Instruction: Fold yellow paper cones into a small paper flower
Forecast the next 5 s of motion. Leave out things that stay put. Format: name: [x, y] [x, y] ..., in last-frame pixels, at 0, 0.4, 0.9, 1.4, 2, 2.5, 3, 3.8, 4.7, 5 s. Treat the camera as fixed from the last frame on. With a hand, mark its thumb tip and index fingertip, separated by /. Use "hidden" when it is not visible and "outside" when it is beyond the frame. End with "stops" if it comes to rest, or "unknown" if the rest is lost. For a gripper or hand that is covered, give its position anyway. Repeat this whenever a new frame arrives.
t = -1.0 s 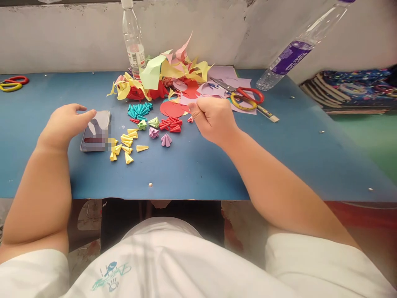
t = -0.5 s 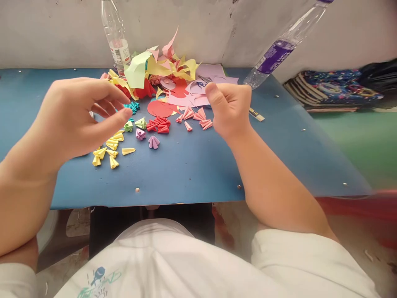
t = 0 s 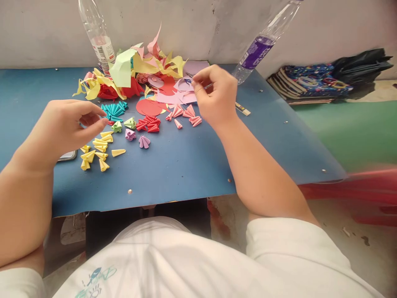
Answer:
purple paper cone cluster: [130, 134] [130, 134] [132, 143] [134, 145] [133, 148] [133, 148] [135, 142] [137, 139] [136, 140] [133, 139]
purple paper cone cluster: [144, 142] [144, 142] [142, 143] [144, 146] [140, 151] [140, 151] [140, 151] [140, 151] [145, 143] [149, 142]
bunch of yellow paper cones: [96, 152] [96, 152] [96, 152] [96, 152] [96, 152] [96, 152] [97, 159] [115, 165] stops
left hand: [105, 122]/[106, 120] [124, 137]/[122, 128] [134, 148]/[134, 144] [135, 151]/[136, 143] [110, 131]/[107, 129] [103, 152]/[104, 137] [108, 167]/[119, 144] [107, 127]/[107, 127] [134, 140]/[133, 143] [112, 152]/[109, 148]
right hand: [192, 85]/[191, 84] [151, 138]/[147, 129] [146, 146]/[146, 140] [147, 140]/[145, 138] [168, 115]/[167, 118] [156, 131]/[156, 133] [136, 147]/[133, 140] [161, 119]/[159, 118] [142, 139]/[142, 137] [156, 126]/[157, 121]

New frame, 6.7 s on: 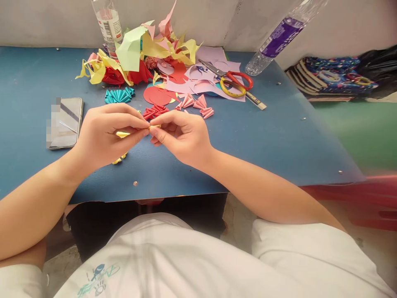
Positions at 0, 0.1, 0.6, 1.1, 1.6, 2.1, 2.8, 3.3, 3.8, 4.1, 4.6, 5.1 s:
yellow paper cone: [154, 127] [154, 126] [152, 127] [147, 126] [154, 137] [152, 134] [125, 101] [140, 126] [147, 126] [146, 128] [149, 131] [148, 132]
yellow paper cone pair: hidden hidden hidden hidden hidden hidden [121, 148] [140, 140] [148, 135] [147, 136] [150, 138] [146, 136]
left hand: [148, 132]/[151, 133] [147, 133]/[151, 132] [149, 135]/[147, 135] [147, 132]/[150, 123] [153, 141]/[154, 132] [150, 138]/[150, 137] [135, 112]/[126, 102] [148, 136]/[144, 129] [149, 128]/[147, 128] [149, 127]/[146, 127] [154, 129]/[151, 131] [158, 145]/[150, 140]
right hand: [148, 134]/[151, 131] [148, 133]/[152, 129] [148, 133]/[149, 129] [153, 127]/[151, 131] [152, 141]/[150, 144] [147, 144]/[148, 139] [131, 149]/[127, 153] [144, 143]/[143, 144] [156, 133]/[150, 135] [154, 134]/[151, 137] [156, 132]/[150, 133] [152, 134]/[154, 139]

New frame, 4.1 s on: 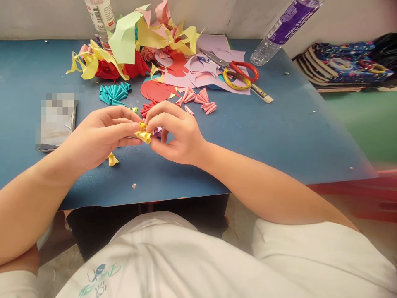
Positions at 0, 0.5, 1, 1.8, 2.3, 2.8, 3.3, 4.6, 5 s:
yellow paper cone: [143, 127] [146, 131] [145, 131] [144, 130] [144, 129] [147, 127] [141, 134] stops
yellow paper cone pair: [144, 137] [147, 138] [143, 136] [140, 136] [141, 136] [142, 138] [144, 145] stops
left hand: [145, 126]/[142, 127] [151, 128]/[148, 131] [157, 147]/[147, 141] [149, 131]/[146, 134] [149, 126]/[147, 128] [150, 127]/[144, 135] [144, 141]/[138, 146] [143, 135]/[139, 144] [145, 137]/[139, 145]
right hand: [151, 134]/[149, 137] [153, 132]/[148, 133] [149, 134]/[151, 139] [146, 134]/[148, 135] [154, 128]/[146, 136] [146, 133]/[147, 129] [143, 141]/[148, 125] [148, 136]/[144, 140] [143, 139]/[146, 137]

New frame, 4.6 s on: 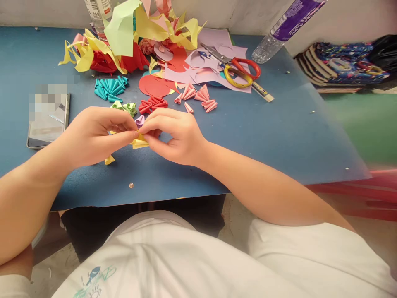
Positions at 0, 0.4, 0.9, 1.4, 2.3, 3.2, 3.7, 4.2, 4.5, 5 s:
yellow paper cone: [140, 135] [139, 132] [139, 132] [141, 129] [141, 131] [144, 130] [147, 124] [143, 130] [146, 129] [141, 127]
yellow paper cone pair: [140, 144] [141, 144] [140, 142] [141, 140] [140, 143] [141, 141] [144, 135] [142, 136] [143, 138] [139, 132]
left hand: [140, 133]/[136, 142] [142, 135]/[136, 144] [139, 130]/[134, 141] [141, 132]/[138, 138] [143, 131]/[137, 138] [149, 135]/[139, 134] [149, 126]/[139, 127] [149, 129]/[140, 129] [149, 130]/[142, 134] [147, 126]/[140, 125]
right hand: [145, 134]/[141, 138] [140, 137]/[143, 135] [141, 135]/[142, 135] [144, 133]/[143, 127] [142, 135]/[139, 130] [139, 136]/[137, 130] [145, 127]/[147, 126] [152, 128]/[145, 132] [148, 132]/[147, 132] [145, 131]/[146, 129]

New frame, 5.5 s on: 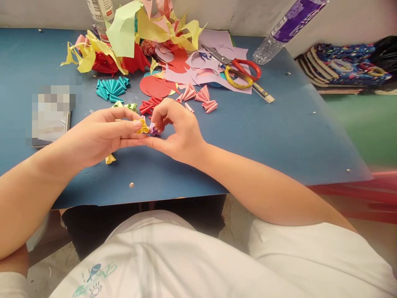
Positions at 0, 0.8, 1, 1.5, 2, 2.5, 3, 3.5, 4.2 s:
yellow paper cone: [143, 126] [146, 133] [146, 135] [141, 134] [142, 134] [142, 134] [140, 140] [143, 137] [143, 132]
yellow paper cone pair: [143, 131] [145, 138] [144, 140] [138, 137] [142, 143] [141, 143] [140, 148] [142, 146] [144, 141]
left hand: [145, 125]/[141, 124] [152, 132]/[145, 126] [150, 133]/[150, 126] [149, 148]/[142, 139] [145, 141]/[139, 142] [144, 138]/[139, 141] [146, 140]/[139, 146] [148, 139]/[140, 142] [146, 139]/[142, 137]
right hand: [141, 138]/[157, 129] [140, 145]/[151, 138] [142, 144]/[152, 141] [144, 137]/[141, 138] [147, 135]/[141, 132] [147, 133]/[147, 137] [144, 140]/[143, 142] [147, 135]/[145, 133] [141, 131]/[144, 125]

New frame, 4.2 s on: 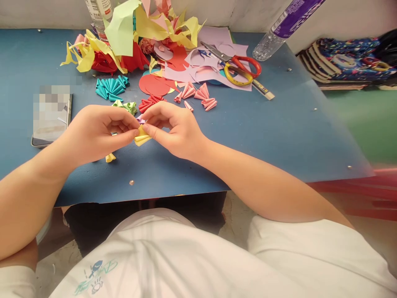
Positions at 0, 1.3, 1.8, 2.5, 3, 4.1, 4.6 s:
yellow paper cone pair: [143, 140] [140, 144] [139, 137] [142, 135] [140, 136] [138, 134] [142, 130]
left hand: [144, 137]/[141, 135] [143, 137]/[141, 134] [149, 129]/[142, 128] [146, 130]/[144, 131] [144, 131]/[141, 130] [140, 128]/[146, 123] [147, 135]/[144, 125]
right hand: [140, 130]/[143, 123] [139, 139]/[141, 134] [146, 131]/[147, 132] [148, 126]/[145, 128] [150, 128]/[145, 134] [140, 132]/[147, 127] [145, 130]/[146, 130]

